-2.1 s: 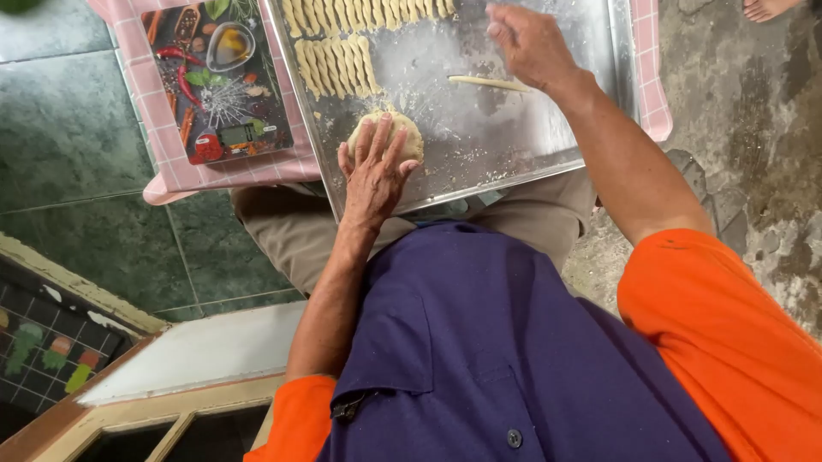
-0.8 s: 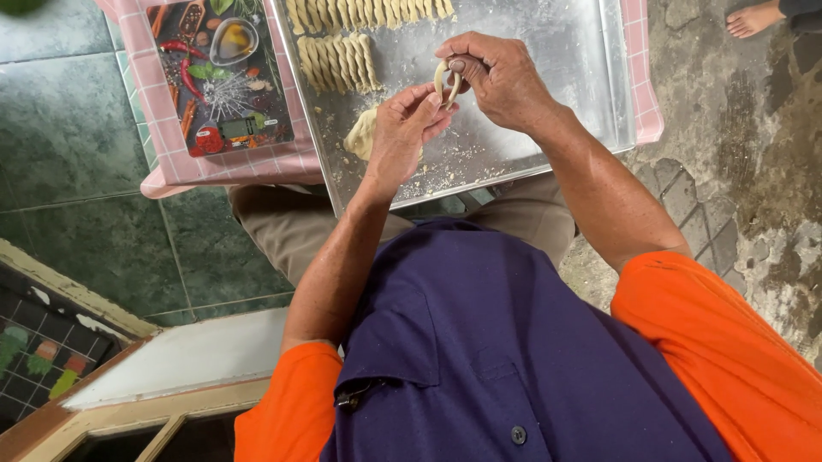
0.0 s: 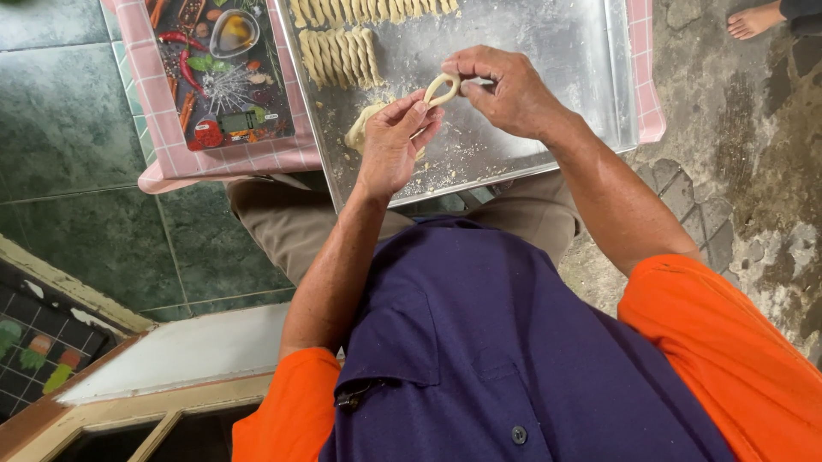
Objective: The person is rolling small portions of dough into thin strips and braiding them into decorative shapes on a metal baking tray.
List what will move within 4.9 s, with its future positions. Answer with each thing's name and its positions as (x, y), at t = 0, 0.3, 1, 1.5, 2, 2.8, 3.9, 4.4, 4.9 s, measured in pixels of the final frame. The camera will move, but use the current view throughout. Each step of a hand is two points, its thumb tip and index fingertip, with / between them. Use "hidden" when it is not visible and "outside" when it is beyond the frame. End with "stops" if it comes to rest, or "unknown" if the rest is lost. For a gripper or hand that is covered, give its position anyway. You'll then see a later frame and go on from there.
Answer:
long dough strip: (443, 87) (438, 108) (435, 117) (430, 111) (423, 97) (398, 59) (383, 52) stops
left hand: (422, 106)/(427, 93) (419, 119)/(422, 106) (418, 123)/(416, 107) (410, 125)/(410, 113) (409, 114)/(409, 107) (399, 86)/(403, 90) (390, 84)/(393, 94) (380, 91)/(387, 95) (376, 88)/(385, 95)
right hand: (463, 86)/(444, 68) (451, 113)/(442, 95) (449, 127)/(443, 112) (445, 117)/(436, 100) (432, 80)/(429, 83) (397, 36)/(400, 44) (380, 31)/(380, 37) (372, 29)/(371, 35) (378, 30)/(373, 34)

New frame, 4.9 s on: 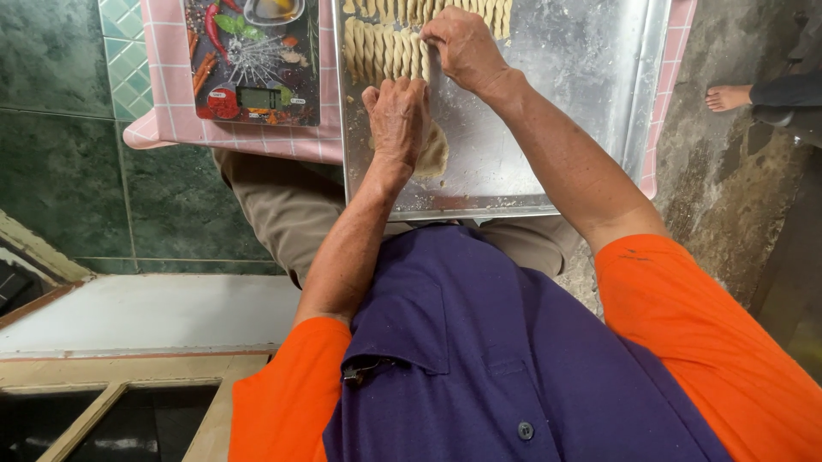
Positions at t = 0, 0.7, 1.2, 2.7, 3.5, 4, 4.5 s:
left hand: (412, 94)/(419, 103) (404, 105)/(414, 108) (435, 111)/(420, 109) (424, 130)/(423, 121) (425, 138)/(423, 117) (426, 137)/(424, 117) (436, 173)/(423, 108)
right hand: (428, 35)/(422, 37) (439, 54)/(421, 33) (442, 75)/(429, 64) (452, 78)/(439, 47) (445, 81)/(433, 67) (457, 61)/(422, 38) (449, 86)/(440, 86)

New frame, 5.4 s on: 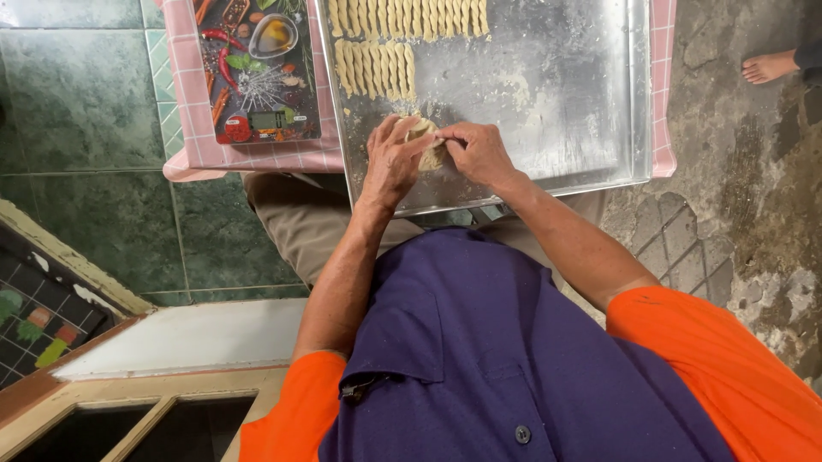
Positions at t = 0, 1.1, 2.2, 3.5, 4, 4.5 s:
small dough piece: (435, 139) (450, 152) (444, 145) (279, 77) stops
left hand: (419, 151)/(432, 141) (448, 157)/(448, 146) (448, 156)/(440, 132) unknown
right hand: (448, 141)/(437, 138) (458, 146)/(456, 147) (446, 142)/(447, 133) (467, 126)/(467, 128) (467, 128)/(467, 129) (463, 146)/(459, 140)

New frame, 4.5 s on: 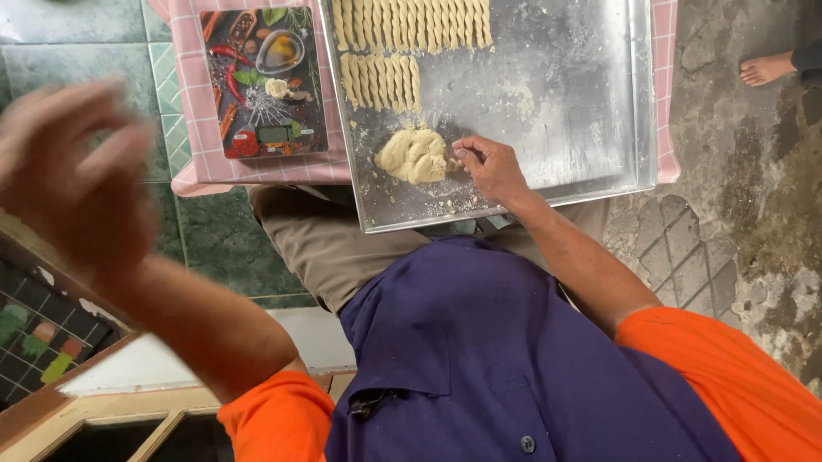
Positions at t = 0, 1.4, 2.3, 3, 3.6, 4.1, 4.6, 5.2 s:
small dough piece: (276, 89) (424, 146) (436, 158) (437, 148) (438, 148) (441, 150) (438, 138) (448, 153)
left hand: (128, 136)/(129, 106) (419, 144)/(422, 135) (430, 154)/(433, 154) (435, 145)/(432, 134) (437, 140)/(437, 140) (432, 136)/(446, 159) (450, 145)/(439, 142) (443, 148)/(461, 166)
right hand: (458, 152)/(454, 147) (425, 150)/(428, 135) (436, 163)/(431, 146) (433, 153)/(436, 152) (430, 159)/(434, 148) (442, 148)/(441, 140) (444, 142)/(435, 147) (449, 143)/(447, 141)

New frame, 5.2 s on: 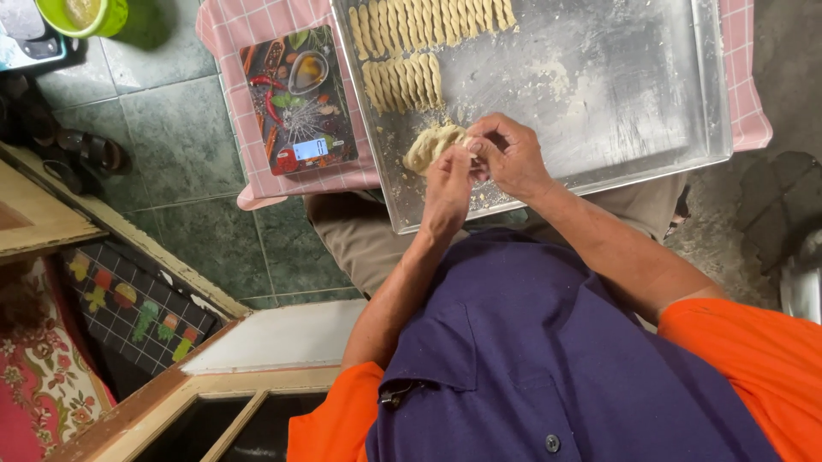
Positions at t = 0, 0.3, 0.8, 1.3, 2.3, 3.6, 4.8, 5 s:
small dough piece: (470, 149) (470, 140) (475, 143) (477, 150) (489, 138) (498, 134) hidden hidden
left hand: (463, 145)/(484, 161) (459, 138)/(472, 158) (474, 142)/(469, 132) (465, 139)/(471, 151) (479, 133)/(485, 155) (496, 140)/(494, 128) (458, 147)/(456, 119) (460, 150)/(457, 121)
right hand: (468, 140)/(468, 137) (471, 149)/(469, 141) (478, 135)/(476, 136) (476, 137)/(477, 138) (496, 129)/(487, 128) (506, 125)/(493, 129) (509, 32)/outside (492, 109)/(520, 55)

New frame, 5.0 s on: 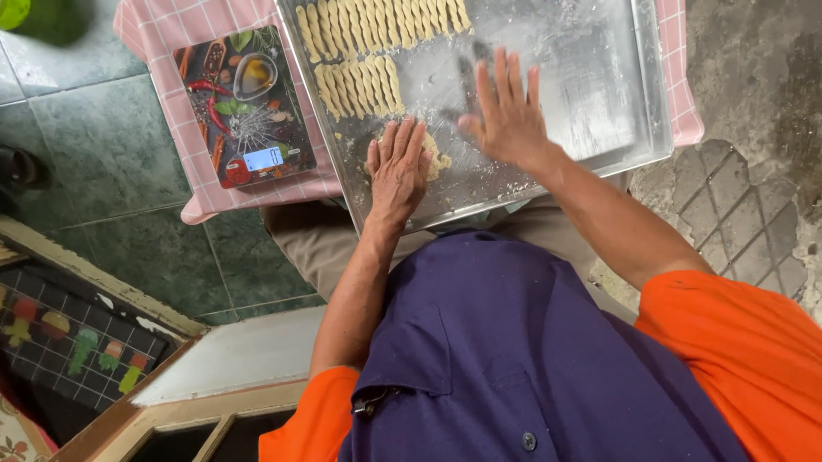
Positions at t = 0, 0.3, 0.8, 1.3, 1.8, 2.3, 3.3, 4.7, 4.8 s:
right hand: (457, 114)/(481, 59) (458, 111)/(467, 59) (454, 39)/outside (461, 44)/outside (454, 147)/(453, 91) (471, 26)/outside (507, 78)/(509, 47) (650, 53)/(670, 25) (623, 36)/(659, 11)

